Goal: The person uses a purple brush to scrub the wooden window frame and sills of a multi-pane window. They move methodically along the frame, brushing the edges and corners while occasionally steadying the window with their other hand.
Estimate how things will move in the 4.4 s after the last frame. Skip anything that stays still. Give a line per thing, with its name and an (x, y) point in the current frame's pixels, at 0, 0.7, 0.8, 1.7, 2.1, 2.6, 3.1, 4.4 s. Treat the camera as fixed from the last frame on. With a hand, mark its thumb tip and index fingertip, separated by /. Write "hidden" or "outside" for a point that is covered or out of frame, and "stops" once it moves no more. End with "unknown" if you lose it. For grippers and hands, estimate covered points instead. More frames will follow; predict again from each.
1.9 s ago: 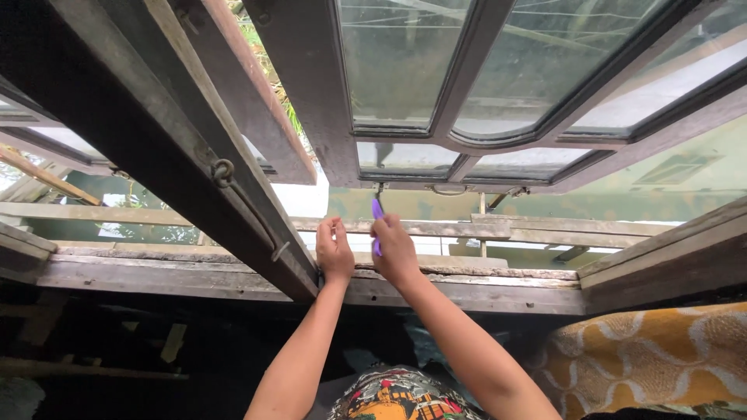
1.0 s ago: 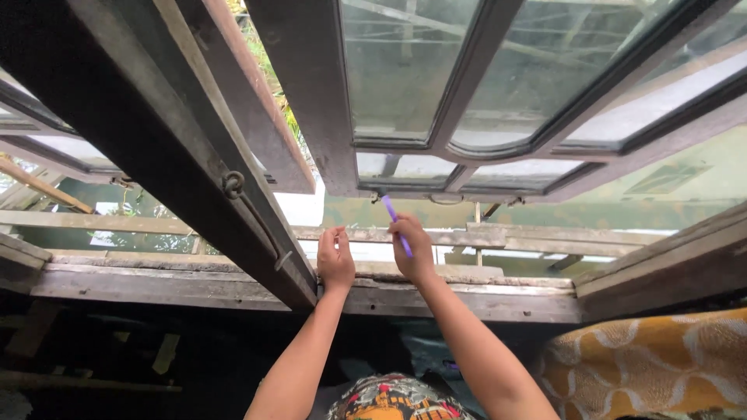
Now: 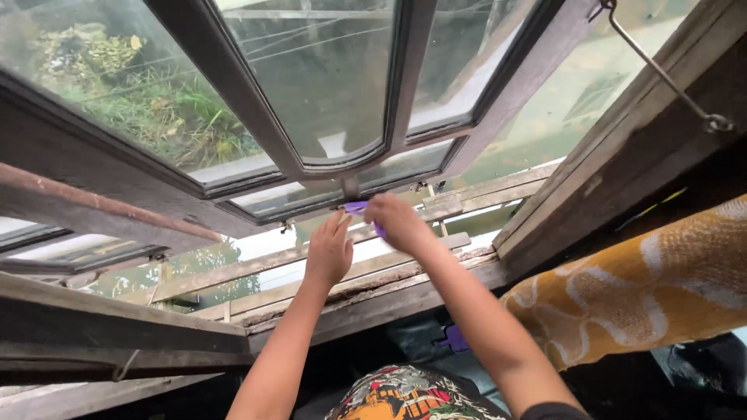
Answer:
purple brush with black bristles: (364, 212) (348, 210) (357, 208) (359, 216) (371, 209) (378, 209) (387, 211) (443, 217)
left hand: (352, 243)/(351, 220) (353, 246)/(353, 236) (351, 246)/(352, 236) (357, 249)/(353, 238) (358, 254)/(353, 240) (359, 252)/(353, 238) (367, 252)/(356, 230) (394, 238)/(392, 212)
right hand: (379, 222)/(369, 226) (366, 213)/(359, 217) (375, 211)/(370, 215) (379, 224)/(366, 224) (384, 216)/(369, 217) (394, 220)/(380, 220) (396, 222)/(387, 218) (449, 232)/(444, 231)

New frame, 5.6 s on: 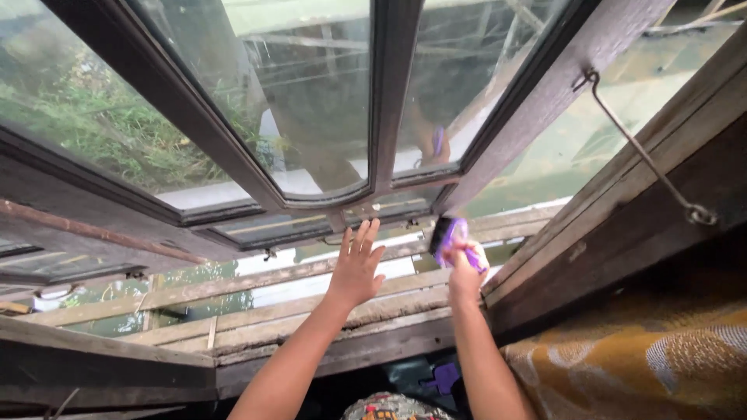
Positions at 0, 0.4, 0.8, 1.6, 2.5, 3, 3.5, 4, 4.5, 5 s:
purple brush with black bristles: (451, 240) (441, 245) (430, 251) (459, 235) (427, 261) (467, 240) (464, 226) (455, 226) (400, 234) (407, 238)
left hand: (382, 279)/(380, 251) (380, 272)/(381, 254) (381, 269)/(379, 256) (381, 274)/(378, 258) (382, 276)/(379, 257) (380, 277)/(377, 257) (388, 270)/(386, 250) (358, 251)/(347, 218) (349, 269)/(343, 239) (313, 239)/(290, 204)
right hand: (451, 255)/(455, 255) (446, 256)/(456, 256) (433, 265)/(439, 261) (452, 239)/(463, 242) (423, 263)/(430, 267) (462, 248)/(464, 251) (457, 244)/(459, 246) (445, 243)/(455, 245) (401, 252)/(398, 257) (407, 252)/(406, 257)

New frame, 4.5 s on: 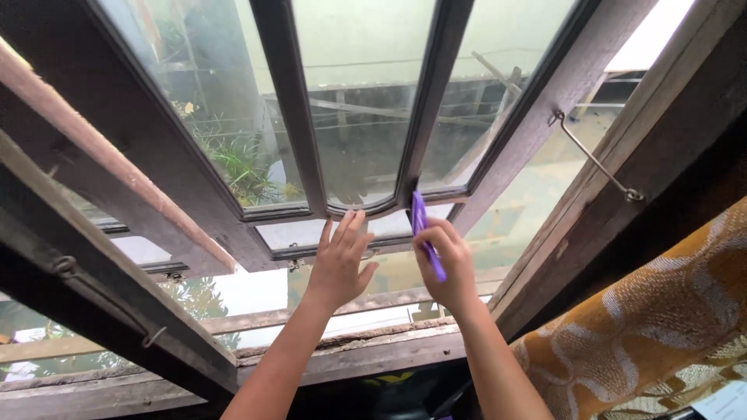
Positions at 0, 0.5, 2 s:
purple brush with black bristles: (421, 225) (429, 223) (339, 252)
left hand: (373, 263)/(371, 235) (357, 219)/(349, 184) (298, 270)/(292, 236)
right hand: (421, 241)/(420, 242) (428, 236)/(429, 237) (350, 267)/(342, 266)

